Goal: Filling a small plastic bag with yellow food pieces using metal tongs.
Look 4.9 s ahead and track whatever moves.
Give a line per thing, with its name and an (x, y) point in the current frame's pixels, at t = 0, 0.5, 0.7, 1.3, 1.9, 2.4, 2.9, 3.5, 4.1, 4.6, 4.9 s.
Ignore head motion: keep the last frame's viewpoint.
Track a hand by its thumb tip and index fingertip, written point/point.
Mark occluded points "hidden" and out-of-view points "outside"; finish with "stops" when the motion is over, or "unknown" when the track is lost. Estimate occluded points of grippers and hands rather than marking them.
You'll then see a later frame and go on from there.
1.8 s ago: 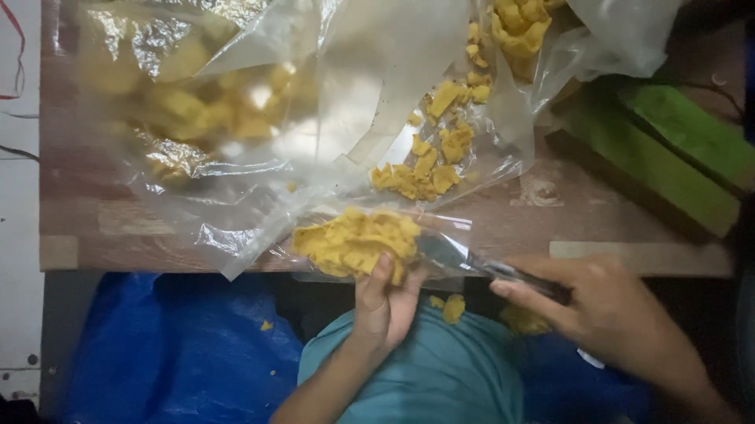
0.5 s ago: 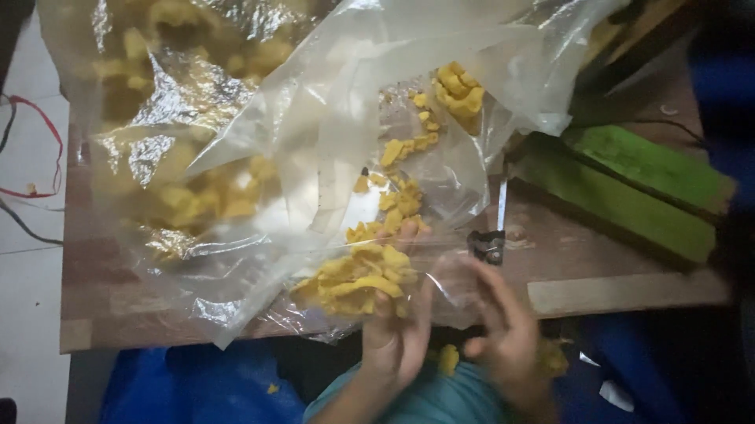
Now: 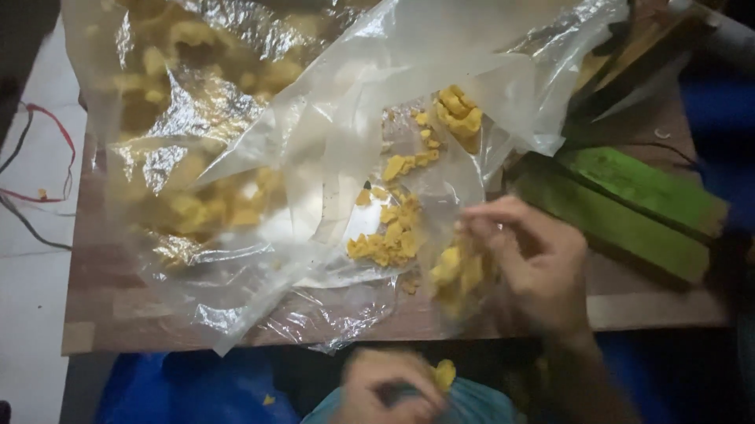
small clear bag of yellow pieces: (460, 271) (415, 221) (407, 219) (404, 220) (407, 221) (438, 244) (567, 285) outside outside outside outside
left hand: (437, 398)/(431, 380) (380, 181)/(382, 157) (364, 187)/(373, 172) (365, 198)/(358, 178) (363, 195)/(361, 177) (402, 240)/(387, 208) (535, 250)/(539, 238) outside outside outside (744, 230)/(747, 215)
right hand: (474, 237)/(465, 220) (460, 173)/(460, 161) (460, 185)/(457, 174) (460, 187)/(467, 172) (461, 184)/(467, 175) (502, 239)/(525, 221) (646, 284)/(652, 283) outside outside outside outside

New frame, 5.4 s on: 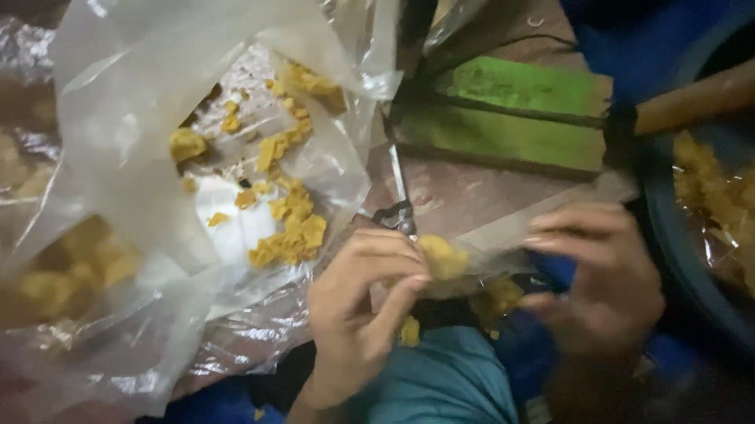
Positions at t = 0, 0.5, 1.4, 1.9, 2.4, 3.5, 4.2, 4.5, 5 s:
small clear bag of yellow pieces: (448, 257) (386, 321) (671, 322) hidden hidden hidden hidden hidden hidden
small clear plastic bag: hidden hidden hidden hidden hidden (242, 356) (260, 394) (289, 374) (311, 394)
left hand: (428, 281)/(425, 272) (361, 310)/(359, 309) (406, 368)/(418, 334) unknown
right hand: (512, 295)/(532, 241) (447, 328)/(445, 319) (726, 356)/(724, 308) outside outside (273, 376)/(238, 351) (314, 371)/(297, 360) (328, 348)/(326, 335) (329, 362)/(326, 333)

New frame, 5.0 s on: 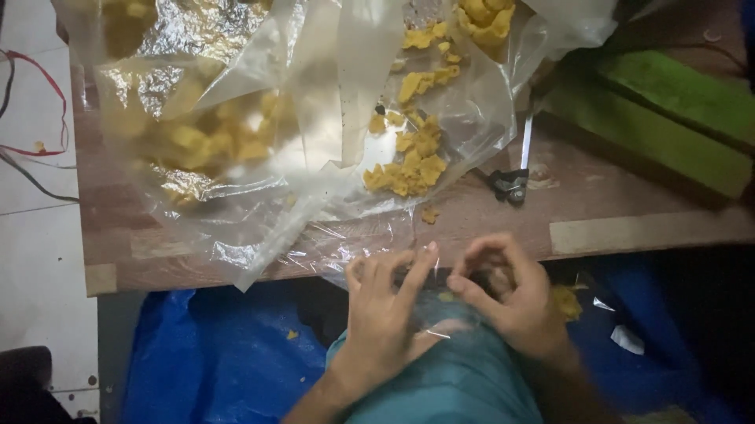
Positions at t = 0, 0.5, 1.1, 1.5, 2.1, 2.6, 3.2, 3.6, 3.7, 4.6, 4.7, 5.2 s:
metal tongs with black handle: (516, 151) (516, 151) (516, 151) (516, 151) (539, 172) (397, 149) (479, 102) (446, 104) (446, 107) (587, 228) (588, 239) (534, 255)
small clear plastic bag: (436, 309) (439, 315) (445, 324) (424, 327) (394, 312) (395, 316) (384, 308) (426, 358) (436, 368) (382, 253) (384, 247) (397, 250)
lumpy yellow food piece: hidden hidden hidden hidden hidden hidden hidden hidden hidden (490, 197) (491, 218) (446, 249)
left hand: (469, 328)/(435, 248) (460, 360)/(456, 278) (471, 392)/(477, 280) (435, 355)/(439, 286) (416, 343)/(407, 275) (419, 341)/(408, 277) (388, 338)/(402, 282) (408, 400)/(455, 323) (408, 409)/(464, 343) (399, 281)/(378, 208) (401, 276)/(381, 205) (420, 270)/(407, 208)
right hand: (454, 290)/(462, 263) (462, 371)/(442, 356) (464, 372)/(434, 343) (520, 308)/(515, 281) (506, 206)/(558, 174) (389, 161)/(418, 138) (464, 127)/(490, 72) (445, 116)/(471, 86) (444, 120)/(469, 89) (616, 268)/(599, 204) (627, 281)/(601, 213) (563, 284)/(550, 232)

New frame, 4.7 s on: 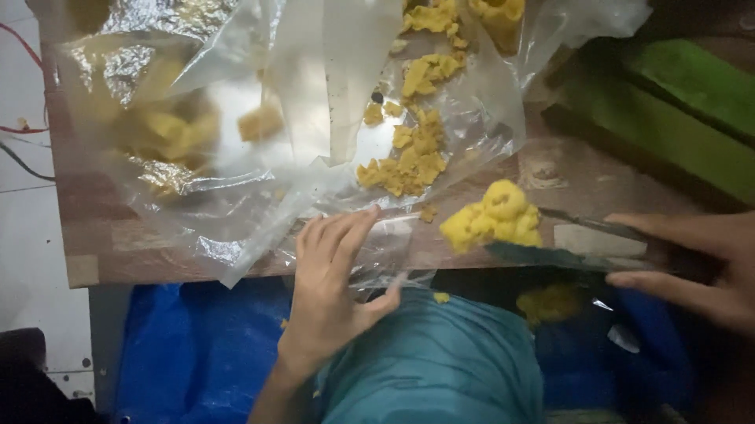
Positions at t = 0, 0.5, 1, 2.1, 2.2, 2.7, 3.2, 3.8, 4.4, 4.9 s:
metal tongs with black handle: (592, 244) (535, 259) (539, 258) (507, 258) (508, 250) (525, 247) (490, 255) (428, 45) (473, 121) (547, 177)
small clear plastic bag: (380, 253) (393, 255) (390, 248) (397, 250) (398, 249) (402, 243) (392, 253) (331, 265) (392, 263) (399, 259)
lumpy yellow food piece: (493, 218) (445, 250) (449, 245) (433, 257) (439, 246) (408, 241) (385, 264) (334, 270) (381, 246) (380, 239)
curled yellow food piece: hidden hidden hidden hidden hidden hidden hidden hidden (421, 87) (470, 129)
left hand: (397, 282)/(377, 210) (417, 274)/(406, 212) (407, 266)/(413, 211) (425, 273)/(420, 219) (417, 265)/(417, 214) (411, 266)/(402, 205) (404, 268)/(398, 227) (305, 267)/(279, 212) (398, 260)/(371, 221) (386, 264)/(373, 220)
right hand: (631, 292)/(610, 219) (566, 295)/(555, 237) (564, 294)/(558, 219) (534, 287)/(522, 231) (544, 281)/(527, 224) (554, 278)/(545, 219) (536, 287)/(521, 219) (417, 57)/(451, 28) (476, 142)/(510, 99) (566, 221)/(586, 163)

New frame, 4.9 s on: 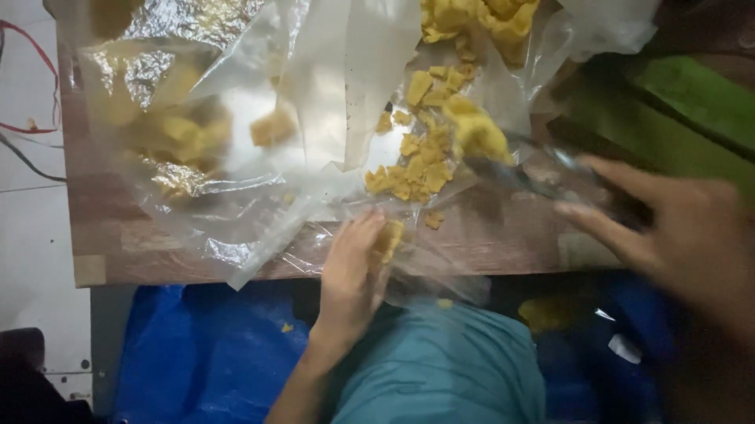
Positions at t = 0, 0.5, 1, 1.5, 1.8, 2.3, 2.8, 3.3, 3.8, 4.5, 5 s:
metal tongs with black handle: (554, 179) (630, 293) (622, 294) (615, 296) (591, 289) (576, 276) (582, 281) (525, 279) (530, 281) (636, 213) (487, 78)
small clear plastic bag: (407, 259) (418, 235) (438, 237) (441, 237) (442, 240) (440, 239) (438, 236) (441, 248) (436, 251) (373, 242) (395, 272)
lumpy yellow food piece: (388, 239) (394, 217) (401, 223) (408, 228) (409, 231) (411, 230) (411, 230) hidden hidden hidden hidden
curled yellow food piece: (478, 132) (526, 259) (529, 262) (531, 264) (511, 264) (506, 249) (510, 244) (451, 244) (437, 241) (370, 236) (395, 267)
left hand: (393, 264)/(382, 220) (396, 237)/(392, 193) (463, 295)/(415, 191) (450, 272)/(410, 208) (447, 281)/(411, 207) (441, 284)/(412, 205) (447, 276)/(404, 204) (456, 290)/(417, 211) (428, 262)/(426, 222) (378, 257)/(357, 211) (408, 299)/(400, 240)
right hand: (572, 223)/(593, 166) (658, 339)/(635, 279) unknown

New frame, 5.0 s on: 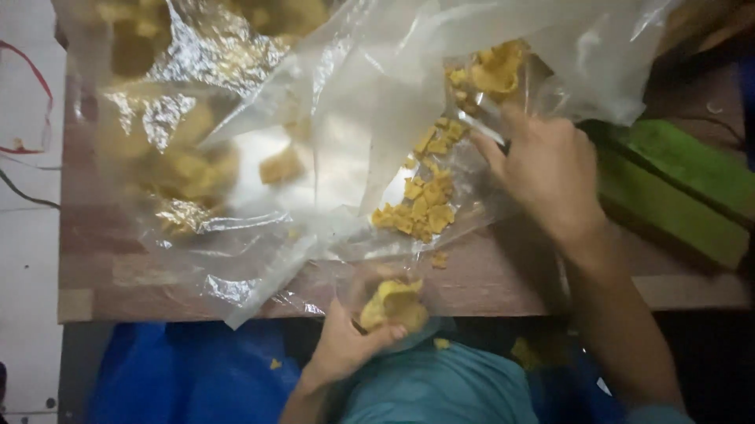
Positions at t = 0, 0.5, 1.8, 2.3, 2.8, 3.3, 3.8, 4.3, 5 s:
metal tongs with black handle: (484, 120) (461, 112) hidden hidden (653, 304) (622, 298) (592, 300) (527, 322) (470, 115)
small clear plastic bag: (395, 309) (405, 290) (445, 296) (459, 316) (464, 310) (463, 306) (461, 304) (454, 331) (398, 303)
curled yellow food piece: (395, 304) (405, 283) (442, 298) (459, 311) (462, 305) (438, 303) hidden hidden hidden
large yellow food piece: hidden hidden hidden hidden (527, 300) (502, 296) (457, 304) (454, 340) (398, 299)
left hand: (408, 336)/(400, 275) (397, 312)/(403, 260) (422, 318)/(435, 267) (438, 314)/(452, 272) (445, 312)/(459, 269) (440, 313)/(451, 267) (454, 331)/(455, 272) (468, 366)/(461, 283) (402, 324)/(398, 255)
right hand: (487, 137)/(503, 106) (452, 137)/(477, 82) unknown

